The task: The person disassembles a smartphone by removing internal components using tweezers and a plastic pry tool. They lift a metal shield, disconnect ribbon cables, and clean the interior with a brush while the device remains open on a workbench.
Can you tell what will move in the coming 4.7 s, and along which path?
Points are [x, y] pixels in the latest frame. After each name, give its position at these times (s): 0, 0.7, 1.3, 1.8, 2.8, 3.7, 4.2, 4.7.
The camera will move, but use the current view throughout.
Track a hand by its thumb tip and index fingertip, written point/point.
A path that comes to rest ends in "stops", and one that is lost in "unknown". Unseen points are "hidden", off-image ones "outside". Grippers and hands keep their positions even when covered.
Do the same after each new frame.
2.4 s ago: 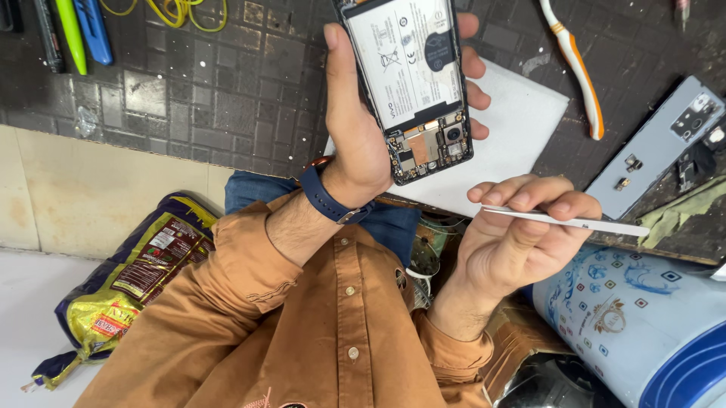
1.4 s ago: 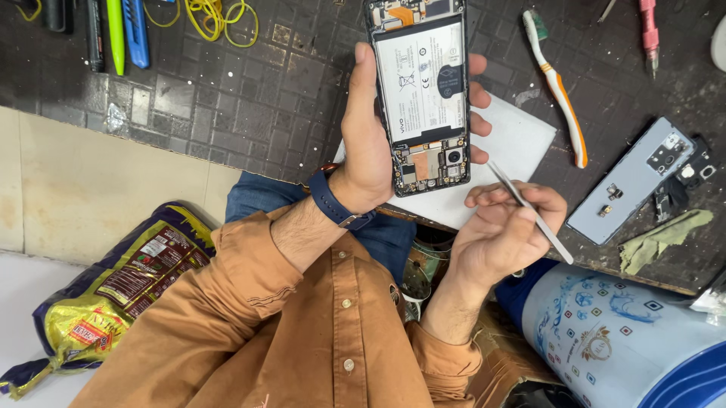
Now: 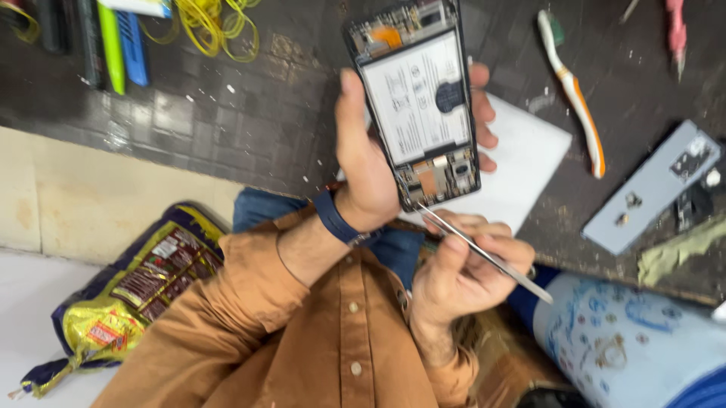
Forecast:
opened smartphone with exposed battery: [415, 104] [426, 100] [435, 104] stops
metal tweezers: [485, 253] [535, 216] [562, 243] [568, 245] [560, 251] [532, 253] [545, 240] [550, 230]
left hand: [341, 73]/[475, 83] [355, 63]/[484, 74] [364, 68]/[491, 82] [365, 70]/[494, 84] [367, 66]/[494, 78] [369, 73]/[492, 80] [367, 66]/[489, 76] [366, 67]/[486, 76]
right hand: [454, 232]/[486, 237] [539, 208]/[536, 200] [543, 231]/[552, 220] [527, 221]/[537, 217] [517, 221]/[539, 216] [499, 217]/[521, 217] [513, 218]/[525, 215] [524, 216]/[534, 210]

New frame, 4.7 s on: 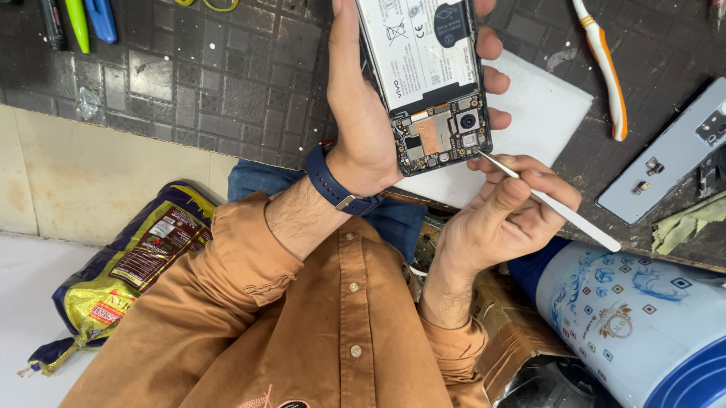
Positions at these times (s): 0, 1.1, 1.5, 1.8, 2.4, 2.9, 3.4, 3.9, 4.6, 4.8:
metal tweezers: [549, 201] [539, 211] [535, 219] [561, 195] [560, 210] [608, 218] [609, 201] [586, 144] [569, 104] [586, 115]
right hand: [519, 185]/[531, 178] [508, 189]/[524, 183] [498, 189]/[524, 183] [514, 179]/[527, 173] [518, 184]/[531, 178] [574, 197]/[576, 186] [591, 194]/[577, 167] [551, 150]/[561, 142] [545, 140]/[546, 133] [557, 148]/[554, 144]

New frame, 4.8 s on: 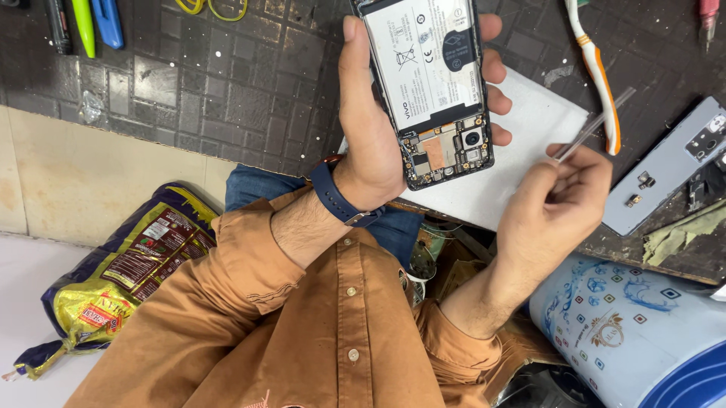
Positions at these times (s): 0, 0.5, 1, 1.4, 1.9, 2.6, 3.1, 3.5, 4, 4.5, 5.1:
metal tweezers: [585, 133] [579, 217] [535, 238] [520, 230] [507, 233] [504, 228] [504, 223] [488, 222] [571, 204] [561, 117] [561, 117]
left hand: [342, 28]/[488, 36] [345, 26]/[490, 36] [344, 33]/[487, 39] [339, 34]/[483, 38] [347, 34]/[480, 38] [348, 30]/[478, 42] [354, 26]/[481, 39] [356, 31]/[484, 37] [348, 20]/[479, 37] [347, 45]/[483, 38] [357, 65]/[489, 47]
right hand: [557, 163]/[554, 160] [565, 197]/[579, 204] [497, 212]/[521, 219] [486, 202]/[512, 209] [475, 210]/[509, 212] [471, 205]/[505, 207] [472, 201]/[503, 205] [457, 203]/[491, 207] [568, 185]/[568, 173] [522, 140]/[556, 145] [468, 141]/[480, 146]

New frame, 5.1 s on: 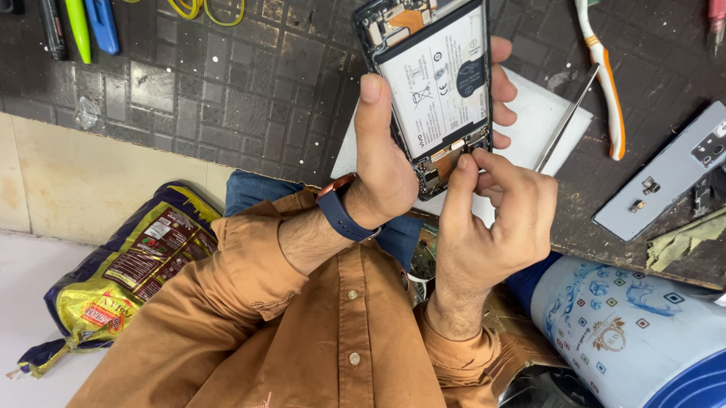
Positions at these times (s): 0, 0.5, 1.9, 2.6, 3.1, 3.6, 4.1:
opened smartphone with exposed battery: [432, 85] [436, 84] [498, 336] [477, 343] [474, 404] [449, 375] [444, 387]
blue utility knife: [101, 17] [101, 17] [101, 17] [101, 17] [101, 17] [101, 17] outside
left hand: [357, 85]/[491, 62] [358, 72]/[491, 60] [405, 287]/[501, 292] [436, 294]/[509, 304] [410, 353]/[513, 363] [391, 311]/[508, 333] [379, 325]/[504, 348]
right hand: [469, 155]/[481, 161] [475, 155]/[484, 168] [637, 313]/[615, 286] [686, 340]/[570, 279] [245, 91]/[186, 42] [163, 57]/[135, 36] [146, 38]/outside

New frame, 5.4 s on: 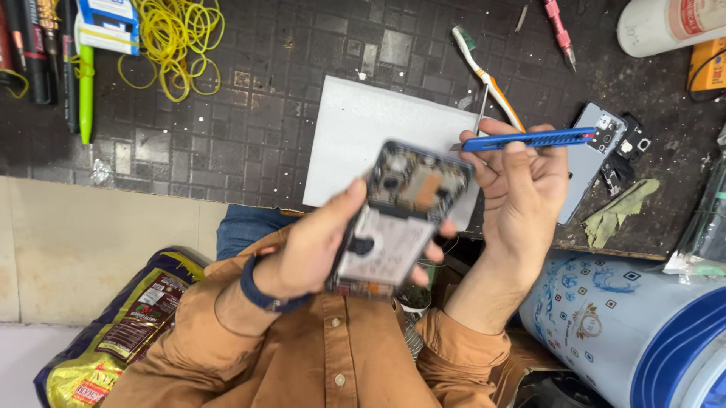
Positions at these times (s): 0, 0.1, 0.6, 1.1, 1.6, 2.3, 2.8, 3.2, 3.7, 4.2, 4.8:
opened smartphone with exposed battery: [397, 221] [391, 193] [391, 171] [389, 170] [391, 171] [392, 169] [393, 170] [397, 177] [399, 183] [395, 180] [389, 178]
blue utility knife: [525, 141] [524, 143] [469, 150] [452, 138] [474, 133] [466, 146] [490, 143] [500, 147] [490, 143] [485, 161] [463, 168]
left hand: [358, 176]/[435, 189] [350, 149]/[424, 159] [368, 127]/[421, 134] [369, 130]/[426, 136] [367, 131]/[425, 139] [368, 133]/[423, 134] [369, 142]/[423, 135] [374, 162]/[427, 139] [387, 189]/[430, 137] [376, 173]/[421, 133] [371, 161]/[418, 135]
right hand: [517, 136]/[527, 126] [537, 148]/[530, 136] [451, 143]/[458, 135] [445, 139]/[457, 127] [456, 137]/[464, 138] [446, 141]/[453, 140] [462, 135]/[462, 136] [461, 141]/[463, 137] [459, 142]/[458, 138] [452, 147]/[461, 137] [447, 140]/[453, 135]

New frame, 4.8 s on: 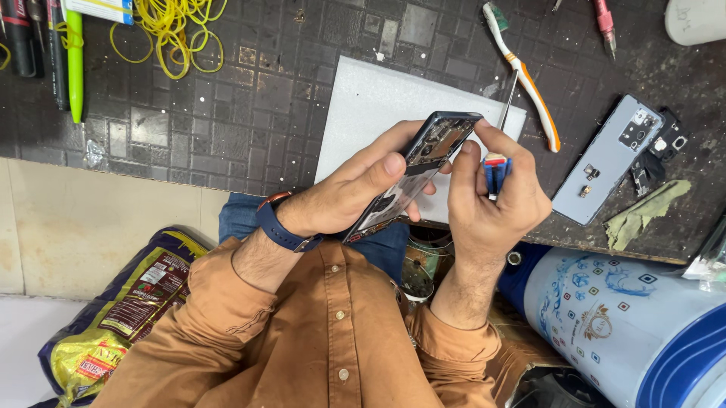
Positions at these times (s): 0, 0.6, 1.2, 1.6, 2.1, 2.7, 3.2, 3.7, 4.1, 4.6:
opened smartphone with exposed battery: [408, 178] [407, 177] [401, 156] [399, 157] [398, 158] [398, 158] stops
blue utility knife: [495, 177] [498, 149] [491, 180] [513, 163] [457, 162] [489, 170] [468, 168] [465, 158] [471, 152] [483, 167]
left hand: [393, 161]/[442, 131] [392, 159]/[441, 133] [365, 111]/[437, 126] [364, 113]/[435, 130] [369, 121]/[432, 138] [370, 121]/[433, 127] [374, 127]/[435, 125] [380, 130]/[434, 129] [378, 127]/[438, 147] [374, 127]/[436, 143]
right hand: [475, 139]/[482, 135] [456, 142]/[482, 152] [458, 178]/[471, 184] [470, 175]/[476, 155] [442, 151]/[447, 138] [461, 164]/[477, 148] [446, 145]/[453, 139] [447, 137]/[456, 139] [452, 137]/[458, 143] [457, 145]/[468, 141]

